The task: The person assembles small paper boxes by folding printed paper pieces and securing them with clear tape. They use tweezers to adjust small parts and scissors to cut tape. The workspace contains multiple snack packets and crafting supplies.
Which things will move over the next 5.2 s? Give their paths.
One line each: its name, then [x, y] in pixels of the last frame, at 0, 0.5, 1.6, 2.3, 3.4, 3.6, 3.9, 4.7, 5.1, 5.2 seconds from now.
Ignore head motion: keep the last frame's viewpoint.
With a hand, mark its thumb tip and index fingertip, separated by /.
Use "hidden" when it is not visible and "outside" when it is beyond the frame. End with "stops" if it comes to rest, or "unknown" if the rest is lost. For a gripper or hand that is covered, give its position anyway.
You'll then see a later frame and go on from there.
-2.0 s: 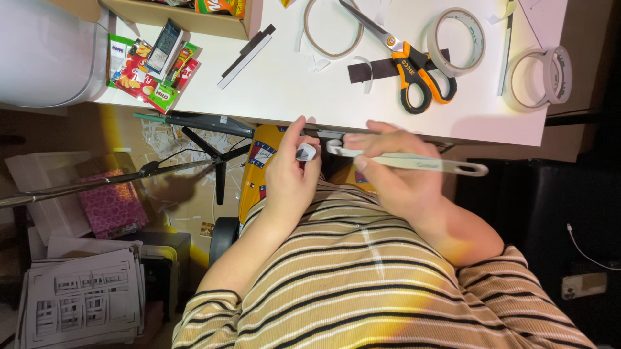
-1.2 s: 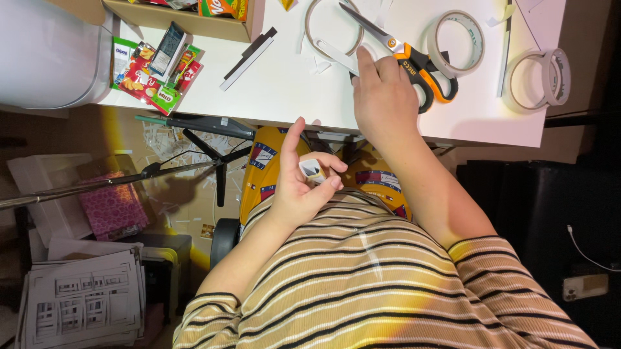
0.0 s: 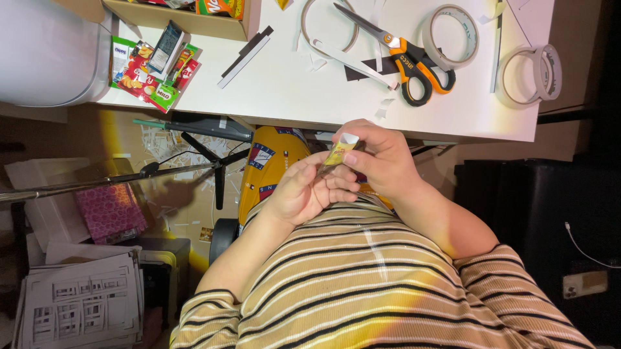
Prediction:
miniature yellow snack packet: [341, 152] [331, 162] [340, 182] [331, 158] [326, 163] [318, 153] [324, 151] [322, 151] [326, 153] [327, 154]
left hand: [311, 167]/[341, 156] [313, 171]/[337, 161] [330, 164]/[340, 169] [325, 159]/[323, 144] [323, 174]/[328, 152] [317, 163]/[322, 143] [316, 158]/[323, 130] [309, 155]/[306, 152] [327, 165]/[311, 151] [329, 167]/[311, 151]
right hand: [344, 156]/[341, 142] [331, 172]/[329, 152] [336, 186]/[335, 172] [339, 156]/[332, 145] [332, 191]/[325, 139] [323, 176]/[325, 134] [327, 166]/[320, 139] [316, 172]/[331, 134] [324, 161]/[333, 143] [322, 163]/[332, 145]

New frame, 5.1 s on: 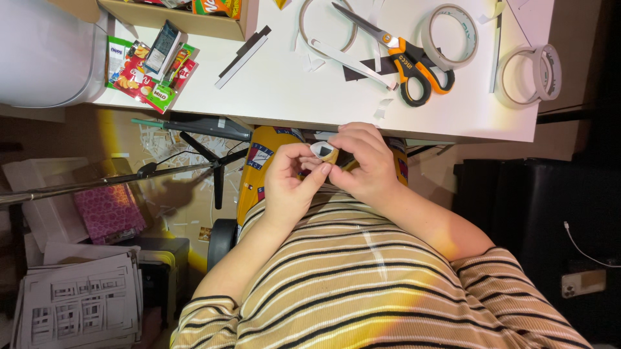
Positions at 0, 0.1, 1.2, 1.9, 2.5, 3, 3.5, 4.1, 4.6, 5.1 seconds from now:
miniature yellow snack packet: [325, 153] [326, 154] [329, 164] [328, 170] [328, 175] [333, 167] [337, 166] [341, 158] [347, 161] [328, 143]
left hand: [326, 166]/[310, 151] [328, 168]/[310, 151] [327, 168]/[324, 154] [317, 156]/[321, 164] [319, 163]/[345, 168] [343, 177]/[335, 152] [329, 169]/[327, 157] [325, 163]/[327, 164] [331, 165]/[334, 166] [324, 158]/[322, 155]
right hand: [323, 161]/[332, 143] [321, 163]/[331, 146] [334, 165]/[333, 152] [332, 155]/[331, 162] [337, 165]/[337, 166] [341, 140]/[342, 162] [343, 138]/[346, 156] [342, 183]/[325, 159] [346, 176]/[337, 160] [328, 155]/[332, 159]

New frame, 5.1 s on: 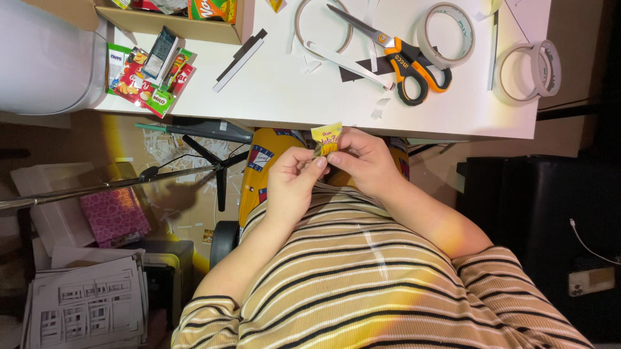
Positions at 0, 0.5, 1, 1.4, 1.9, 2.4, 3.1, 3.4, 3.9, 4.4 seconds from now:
miniature yellow snack packet: [327, 143] [327, 142] [330, 155] [331, 161] [334, 155] [340, 159] [338, 163] [333, 168] [332, 169] [325, 147]
left hand: [323, 158]/[321, 155] [323, 159]/[334, 167] [316, 157]/[313, 157] [317, 156]/[317, 155] [319, 164]/[324, 167] [324, 166]/[319, 162] [323, 164]/[313, 179] [316, 158]/[314, 179] [320, 162]/[319, 180] [298, 147]/[293, 145]
right hand: [327, 155]/[331, 159] [336, 152]/[345, 162] [322, 169]/[326, 139] [325, 168]/[329, 151] [343, 169]/[337, 126] [334, 164]/[341, 152] [331, 165]/[338, 157] [345, 155]/[339, 141] [348, 140]/[344, 160] [343, 153]/[340, 153]

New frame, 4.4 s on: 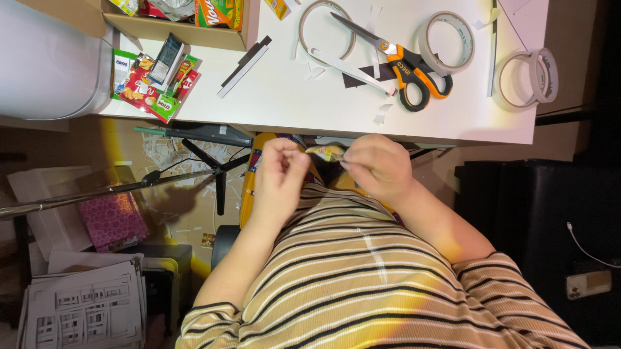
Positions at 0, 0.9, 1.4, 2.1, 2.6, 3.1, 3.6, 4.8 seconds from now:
miniature yellow snack packet: [327, 153] [323, 172] [321, 160] [317, 161] [316, 165] [314, 149] [318, 166] [327, 163]
left hand: [301, 153]/[295, 151] [311, 159]/[315, 163] [302, 163]/[305, 163] [309, 162]/[304, 151] [297, 152]/[302, 158] [298, 154]/[298, 160] [301, 152]/[303, 163] [318, 167]/[312, 176]
right hand: [345, 159]/[343, 159] [333, 168]/[334, 165] [340, 157]/[342, 152] [337, 159]/[342, 155] [324, 165]/[321, 168] [329, 157]/[327, 163] [327, 160]/[331, 178] [324, 165]/[325, 153]

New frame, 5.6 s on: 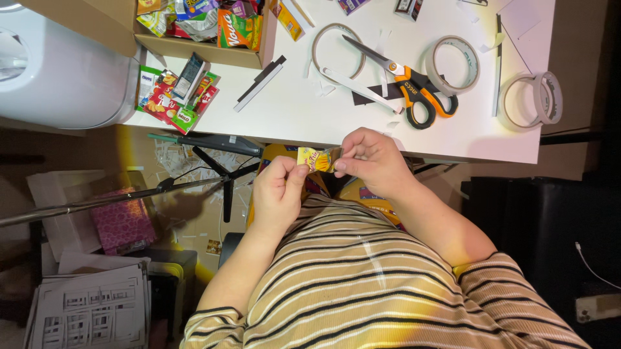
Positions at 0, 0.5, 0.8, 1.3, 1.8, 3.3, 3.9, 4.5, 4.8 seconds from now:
white tweezers: [362, 90] [362, 90] [362, 90] [362, 90] [362, 90] [379, 57] [387, 72] stops
miniature yellow snack packet: [318, 160] [261, 46] hidden hidden hidden hidden hidden hidden hidden
yellow and white printed paper piece: [292, 18] [292, 18] [292, 18] [295, 15] [308, 142] [296, 139] [308, 139] [316, 127] [310, 131]
white tape roll: [452, 65] [452, 65] [452, 65] [452, 65] [452, 65] [452, 65] [469, 41] [365, 139] [370, 128]
left hand: [301, 164]/[301, 176] [296, 169]/[295, 176] [306, 173]/[303, 179] [308, 172]/[307, 176] [309, 145]/[306, 129] [301, 153]/[275, 126] [297, 151]/[281, 120] [328, 161]/[326, 142] [323, 156]/[324, 157]
right hand: [336, 166]/[341, 151] [287, 51]/[297, 40] [287, 3]/outside [305, 36]/[311, 41] [315, 166]/[315, 155] [376, 80]/[383, 72] [448, 67]/[449, 69] [337, 167]/[339, 153] [334, 153]/[340, 141]

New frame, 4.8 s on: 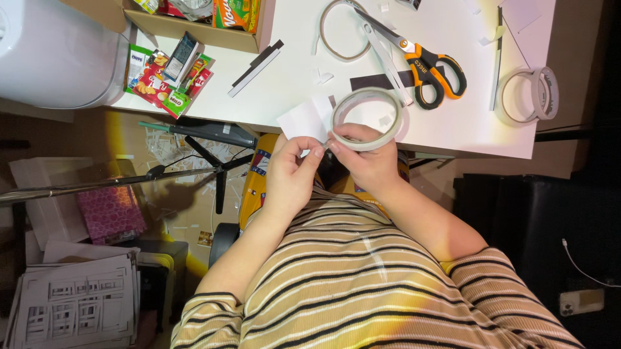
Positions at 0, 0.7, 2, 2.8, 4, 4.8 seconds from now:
yellow and white printed paper piece: [306, 121] [314, 128] [314, 132] [303, 129] [305, 133] [297, 133]
left hand: [318, 147]/[320, 148] [312, 157]/[313, 130] [316, 160]/[302, 121] [312, 145]/[312, 127] [323, 152]/[317, 131] [319, 147]/[313, 137]

